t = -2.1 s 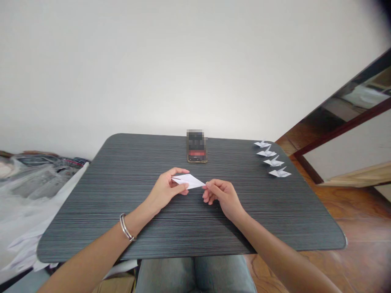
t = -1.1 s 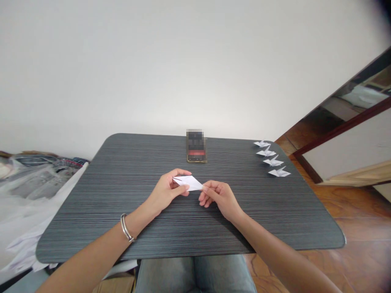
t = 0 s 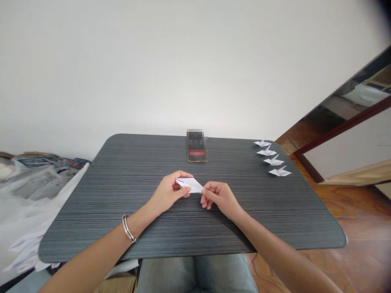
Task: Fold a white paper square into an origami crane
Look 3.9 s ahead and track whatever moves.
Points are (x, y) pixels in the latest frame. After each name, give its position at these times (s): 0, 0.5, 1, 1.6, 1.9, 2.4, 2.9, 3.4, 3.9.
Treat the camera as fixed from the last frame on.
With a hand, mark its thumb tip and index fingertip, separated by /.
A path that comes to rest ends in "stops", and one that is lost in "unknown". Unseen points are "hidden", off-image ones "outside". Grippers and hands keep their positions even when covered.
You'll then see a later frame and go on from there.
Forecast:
partly folded white origami paper: (190, 185) (192, 189) (194, 197) (200, 185) (199, 187) (200, 190) stops
left hand: (193, 189)/(193, 179) (193, 192)/(193, 171) (195, 190)/(196, 172) (194, 186)/(198, 178) (194, 187)/(198, 178) (197, 194)/(200, 190) (196, 194)/(193, 197) (195, 192)/(196, 193) (196, 194)/(197, 194)
right hand: (199, 190)/(203, 196) (206, 184)/(200, 190) (196, 198)/(200, 200) (204, 190)/(208, 168) (202, 196)/(200, 189) (202, 197)/(203, 195) (203, 195)/(206, 196) (203, 195)/(205, 194) (201, 201)/(203, 197)

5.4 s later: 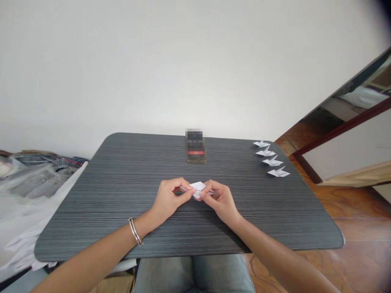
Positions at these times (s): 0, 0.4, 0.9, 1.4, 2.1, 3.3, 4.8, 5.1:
left hand: (194, 191)/(192, 194) (194, 191)/(191, 192) (194, 189)/(187, 191) (193, 189)/(189, 188) (193, 187)/(187, 188) (194, 190)/(191, 190) (194, 190)/(192, 185) (194, 189)/(193, 186)
right hand: (199, 194)/(204, 198) (199, 192)/(204, 197) (200, 191)/(205, 196) (201, 190)/(206, 195) (202, 190)/(207, 195) (201, 190)/(205, 196) (196, 191)/(198, 194) (198, 189)/(196, 194)

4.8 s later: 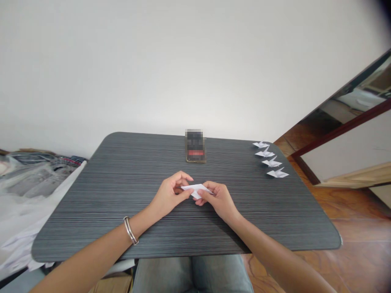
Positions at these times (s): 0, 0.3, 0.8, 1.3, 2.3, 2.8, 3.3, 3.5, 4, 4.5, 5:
right hand: (196, 191)/(198, 194) (198, 189)/(196, 195) (196, 192)/(197, 198) (194, 198)/(195, 196) (197, 191)/(194, 196) (194, 194)/(194, 199) (194, 195)/(194, 198) (195, 195)/(195, 200) (197, 196)/(194, 200) (199, 192)/(202, 185) (198, 190)/(202, 191)

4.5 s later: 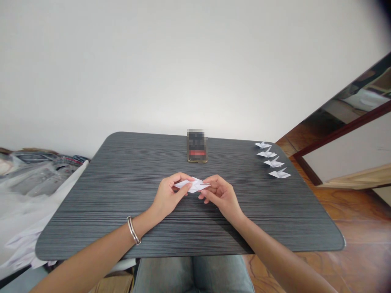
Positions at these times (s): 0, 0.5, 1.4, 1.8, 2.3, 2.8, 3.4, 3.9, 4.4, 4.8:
partly folded white origami paper: (194, 186) (198, 187) (199, 188) (202, 188) (202, 189) (202, 191) (202, 195) (201, 195) (201, 198) (201, 199)
left hand: (192, 185)/(194, 183) (197, 188)/(198, 189) (198, 189)/(198, 185) (195, 186)/(196, 183) (196, 189)/(199, 184) (196, 192)/(197, 189) (194, 196)/(196, 193) (194, 197)/(194, 194) (195, 201)/(197, 197) (194, 201)/(196, 198)
right hand: (201, 192)/(204, 185) (201, 190)/(204, 191) (199, 191)/(201, 193) (199, 191)/(200, 191) (201, 188)/(201, 194) (202, 190)/(202, 197) (200, 195)/(203, 202) (200, 196)/(202, 203) (198, 199)/(202, 205) (196, 200)/(201, 206)

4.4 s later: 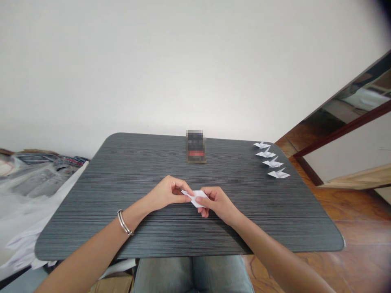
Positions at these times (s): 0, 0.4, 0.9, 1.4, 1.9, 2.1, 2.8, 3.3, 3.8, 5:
partly folded white origami paper: (199, 198) (198, 199) (202, 188) (198, 191) (196, 193) (196, 193) (194, 191) (193, 193) (189, 193) (188, 195)
left hand: (192, 201)/(194, 197) (191, 201)/(193, 198) (189, 184)/(184, 180) (200, 195)/(193, 192) (196, 195)/(198, 189) (194, 195)/(200, 189) (190, 190)/(198, 188) (192, 194)/(198, 191) (191, 191)/(193, 193) (194, 193)/(194, 194)
right hand: (194, 199)/(200, 205) (193, 200)/(198, 206) (198, 190)/(202, 192) (197, 190)/(199, 192) (201, 186)/(205, 193) (204, 185)/(207, 179) (201, 188)/(203, 189) (199, 190)/(202, 191) (198, 191)/(200, 193) (198, 194)/(198, 193)

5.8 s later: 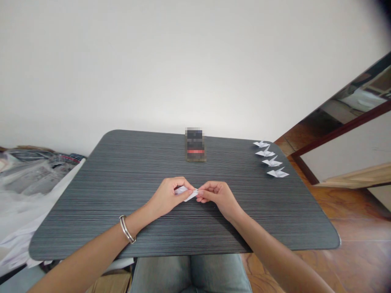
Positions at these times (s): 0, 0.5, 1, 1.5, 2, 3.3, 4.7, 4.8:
partly folded white origami paper: (188, 194) (187, 196) (186, 196) (186, 197) (186, 198) (185, 206) (188, 211) (189, 212)
left hand: (193, 191)/(194, 194) (194, 193)/(192, 197) (194, 193)/(193, 196) (194, 192)/(192, 195) (194, 194)/(192, 199) (197, 195)/(192, 200) (200, 198)/(194, 204) (200, 199)/(194, 205)

